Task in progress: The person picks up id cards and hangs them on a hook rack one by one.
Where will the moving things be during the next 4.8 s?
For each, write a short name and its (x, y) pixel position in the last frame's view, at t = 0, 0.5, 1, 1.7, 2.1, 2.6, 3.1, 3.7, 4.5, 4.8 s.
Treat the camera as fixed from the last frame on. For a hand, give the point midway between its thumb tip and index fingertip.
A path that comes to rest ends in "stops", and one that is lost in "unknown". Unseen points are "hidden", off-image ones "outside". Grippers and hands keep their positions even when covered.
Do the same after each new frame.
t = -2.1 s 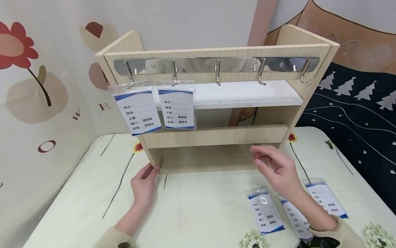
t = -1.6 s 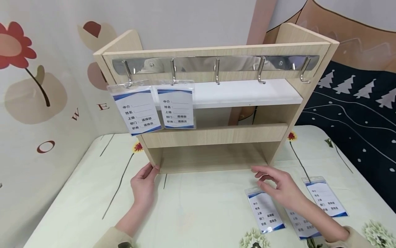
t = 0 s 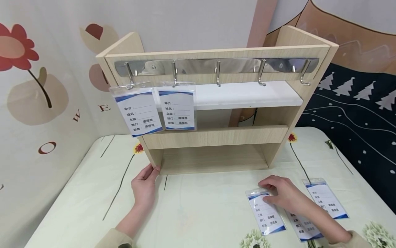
blue and white ID card in clear sleeve: (266, 212) (266, 212) (266, 212) (266, 213) (265, 214) (262, 210) (256, 206) (253, 200) (251, 185) (256, 170)
right hand: (254, 194) (255, 194) (255, 194) (256, 196) (257, 198) (256, 194) (253, 188) (251, 181) (251, 170) (258, 157)

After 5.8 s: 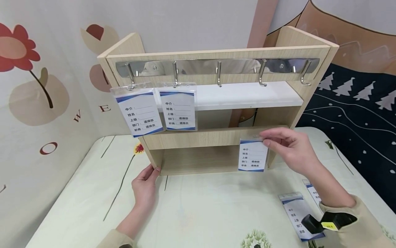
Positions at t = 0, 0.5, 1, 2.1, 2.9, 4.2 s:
blue and white ID card in clear sleeve: (253, 155) (245, 139) (238, 132) (222, 115) (214, 111) (215, 108)
right hand: (258, 139) (255, 126) (248, 116) (230, 98) (221, 89) (238, 105)

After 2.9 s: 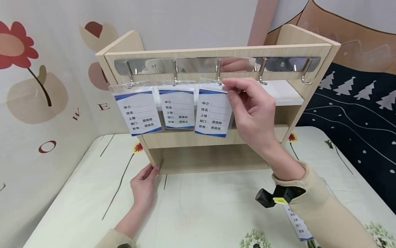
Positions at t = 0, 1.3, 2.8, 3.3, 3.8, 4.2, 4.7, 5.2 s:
right hand: (221, 87) (238, 104) (280, 168) (287, 174) (291, 181) (291, 184) (289, 188) (288, 192)

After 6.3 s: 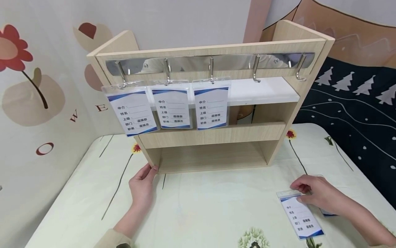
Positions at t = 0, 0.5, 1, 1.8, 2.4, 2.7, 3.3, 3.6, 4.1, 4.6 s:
blue and white ID card in clear sleeve: (300, 215) (300, 215) (300, 214) (301, 216) (301, 217) (295, 211) (280, 198) (274, 192) (271, 181) (262, 176)
right hand: (290, 195) (290, 195) (290, 195) (289, 195) (290, 195) (287, 191) (279, 182) (276, 177) (272, 165) (264, 160)

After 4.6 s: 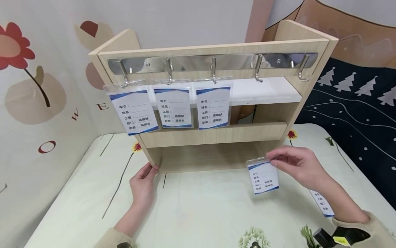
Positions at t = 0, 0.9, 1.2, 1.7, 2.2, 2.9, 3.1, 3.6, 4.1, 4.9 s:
blue and white ID card in clear sleeve: (263, 176) (255, 143) (254, 140) (256, 126) (258, 113) (256, 106) (256, 107) (250, 108) (250, 102) (251, 102)
right hand: (265, 160) (261, 127) (261, 121) (267, 108) (269, 91) (268, 80) (267, 80) (264, 81) (269, 84) (300, 123)

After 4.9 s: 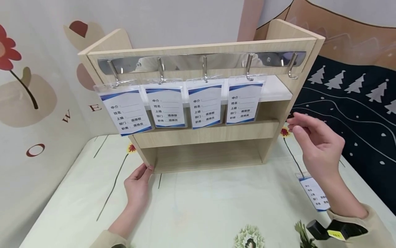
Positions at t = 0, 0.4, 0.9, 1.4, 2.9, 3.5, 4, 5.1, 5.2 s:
right hand: (291, 121) (305, 145) (309, 157) (308, 160) (308, 172) (308, 174) (308, 175) (305, 176) (305, 176)

